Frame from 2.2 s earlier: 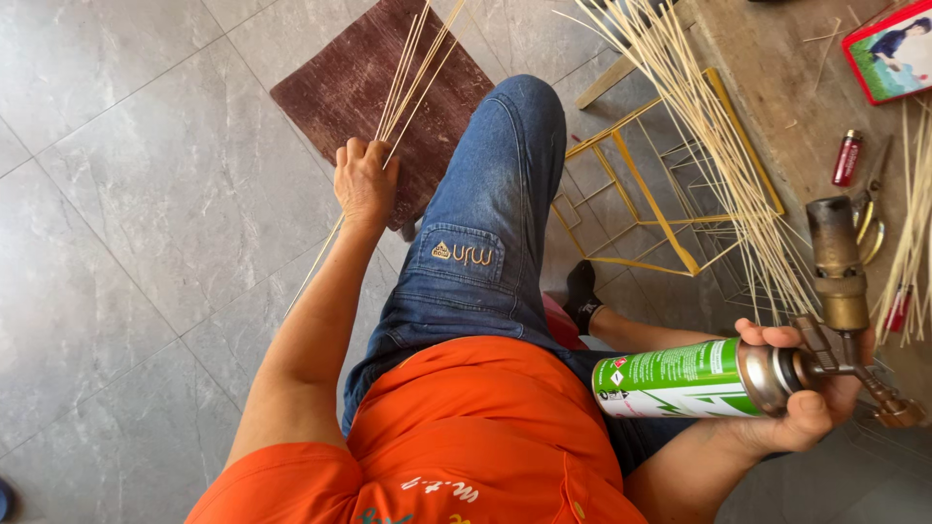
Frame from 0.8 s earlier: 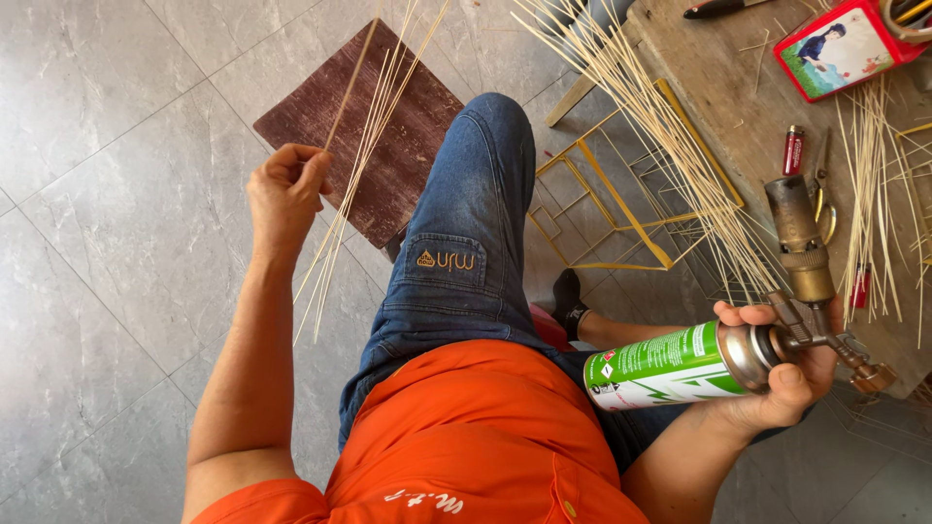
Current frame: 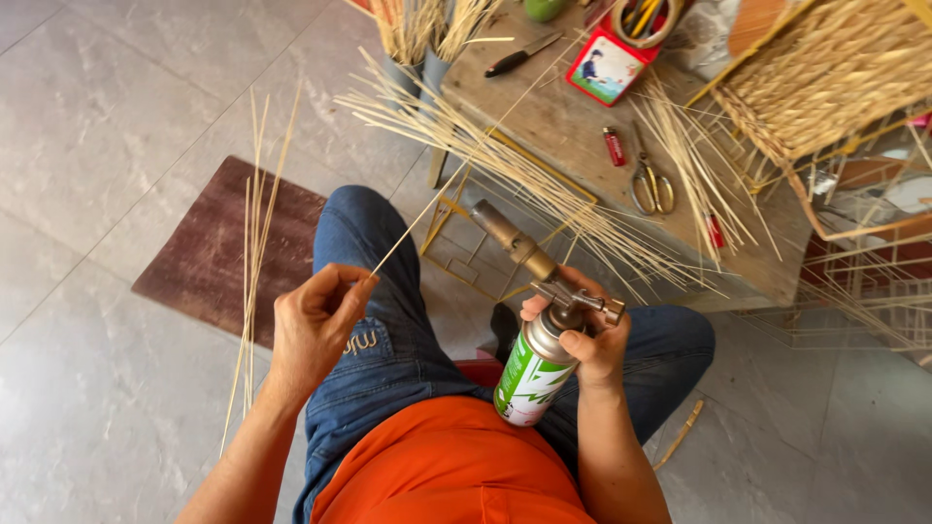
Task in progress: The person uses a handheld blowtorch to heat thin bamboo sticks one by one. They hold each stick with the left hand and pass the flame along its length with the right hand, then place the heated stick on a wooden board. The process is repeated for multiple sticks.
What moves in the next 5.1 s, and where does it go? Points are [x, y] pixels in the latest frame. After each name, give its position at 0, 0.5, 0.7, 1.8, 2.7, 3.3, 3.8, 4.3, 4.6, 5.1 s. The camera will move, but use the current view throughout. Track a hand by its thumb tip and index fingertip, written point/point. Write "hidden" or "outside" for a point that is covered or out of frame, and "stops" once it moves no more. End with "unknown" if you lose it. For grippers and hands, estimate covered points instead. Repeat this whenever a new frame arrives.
blowtorch with green gas canister: [550, 329] [637, 279] [679, 253] [631, 297] [635, 280] [636, 290] [645, 295] [662, 271] [627, 295] [549, 336]
thin bamboo stick: [454, 178] [500, 169] [502, 171] [488, 176] [487, 176] [519, 178] [501, 161] [498, 163] [503, 158] [462, 174]
left hand: [366, 282]/[366, 282] [368, 300]/[369, 295] [367, 307]/[367, 300] [359, 302]/[361, 297] [371, 292]/[371, 286] [365, 299]/[362, 290] [349, 298]/[345, 289] [347, 299]/[344, 288] [364, 278]/[364, 269] [387, 253]/[385, 247]
right hand: [566, 331]/[564, 267] [667, 284]/[668, 220] [719, 250]/[714, 200] [662, 299]/[656, 234] [674, 276]/[669, 215] [671, 285]/[667, 223] [681, 288]/[676, 236] [697, 261]/[713, 205] [664, 287]/[675, 217] [565, 340]/[564, 257]

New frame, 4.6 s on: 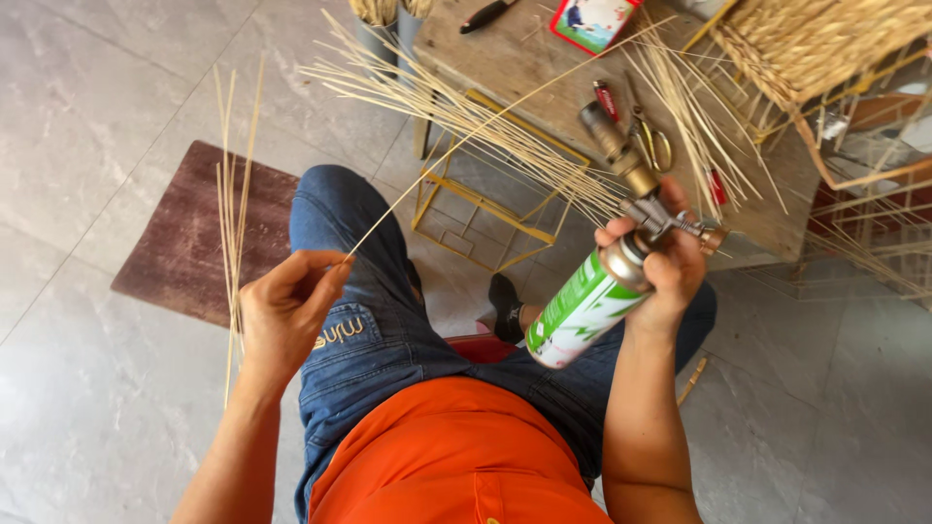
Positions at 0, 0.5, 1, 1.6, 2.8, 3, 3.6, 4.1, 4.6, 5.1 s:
blowtorch with green gas canister: [617, 265] [537, 314] [589, 273] [611, 275] [528, 279] [537, 272] [561, 271] [546, 310] [644, 233] [634, 242]
thin bamboo stick: [478, 130] [434, 151] [445, 148] [194, 74] [367, 259] [429, 237] [423, 233] [411, 184] [431, 187] [430, 188]
left hand: [342, 268]/[341, 259] [363, 240]/[362, 235] [369, 244]/[366, 238] [248, 125]/[251, 108] [457, 236]/[463, 224] [476, 274]/[481, 251] [420, 240]/[425, 228] [379, 221]/[384, 210] [384, 234]/[387, 220] [384, 236]/[388, 222]
right hand: [655, 254]/[665, 179] [553, 318]/[549, 230] [614, 269]/[622, 188] [649, 276]/[652, 201] [555, 271]/[532, 211] [564, 264]/[542, 233] [596, 268]/[568, 228] [567, 313]/[550, 250] [687, 229]/[669, 170] [673, 237]/[653, 181]

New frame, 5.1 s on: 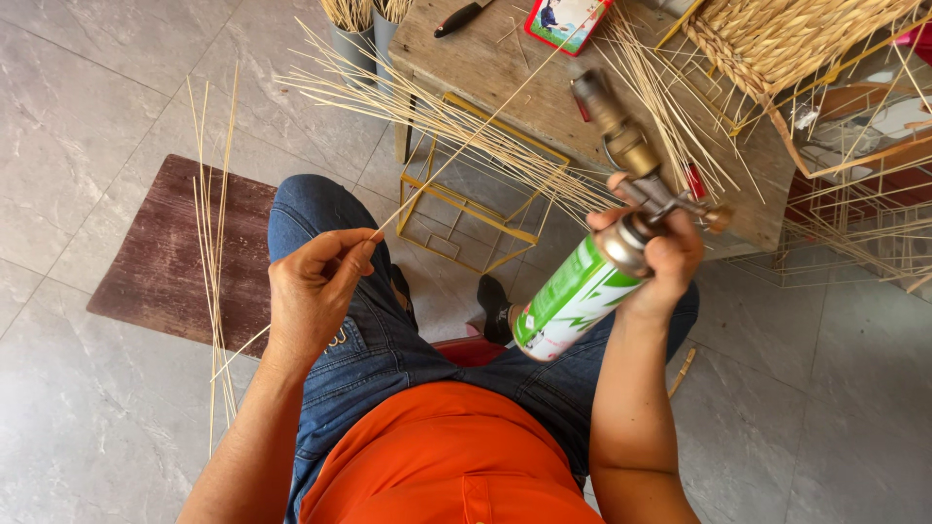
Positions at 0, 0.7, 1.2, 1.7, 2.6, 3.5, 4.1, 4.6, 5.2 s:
blowtorch with green gas canister: [620, 245] [594, 268] [531, 315] [636, 279] [676, 303] [614, 304] [612, 309] [607, 300] [569, 310]
thin bamboo stick: [415, 195] [401, 198] [394, 203] [370, 157] [505, 164] hidden hidden hidden hidden
thin bamboo stick: hidden hidden hidden hidden hidden [248, 283] [244, 279] [178, 286] [366, 217]
left hand: [370, 245]/[374, 231] [372, 234]/[376, 220] [378, 226]/[375, 217] [359, 164]/[368, 150] [558, 189]/[572, 171] [251, 282]/[243, 286] [242, 284]/[240, 289] [176, 295]/[178, 290] [349, 245]/[350, 235]
right hand: [658, 240]/[637, 183] [624, 267]/[608, 204] [554, 308]/[536, 245] [682, 272]/[656, 225] [716, 304]/[698, 249] [655, 299]/[653, 225] [648, 298]/[654, 227] [640, 293]/[636, 227] [591, 309]/[598, 240]

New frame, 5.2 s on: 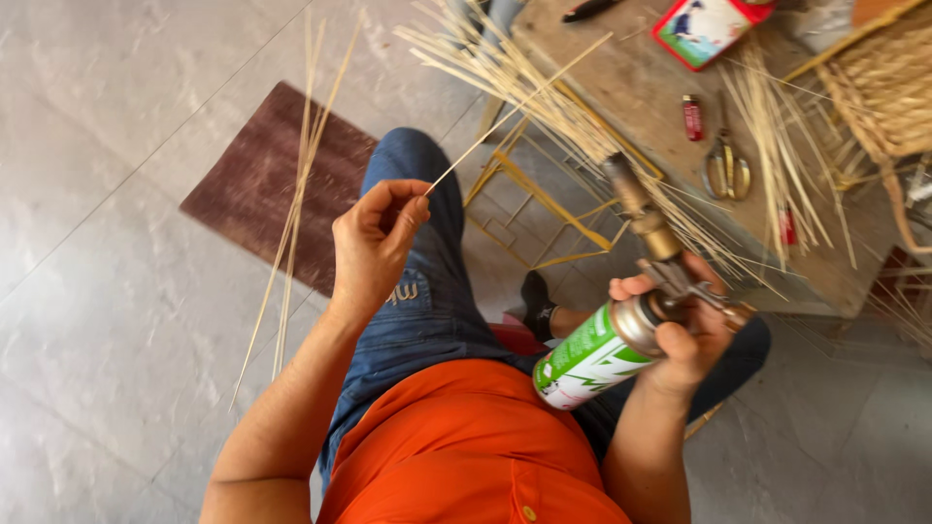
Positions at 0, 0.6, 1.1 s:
thin bamboo stick: [444, 175] [509, 174] [513, 177]
left hand: [421, 199]/[423, 189] [477, 200]/[478, 190] [478, 207]/[479, 197]
right hand: [662, 325]/[685, 256] [662, 312]/[679, 244] [683, 312]/[701, 242]

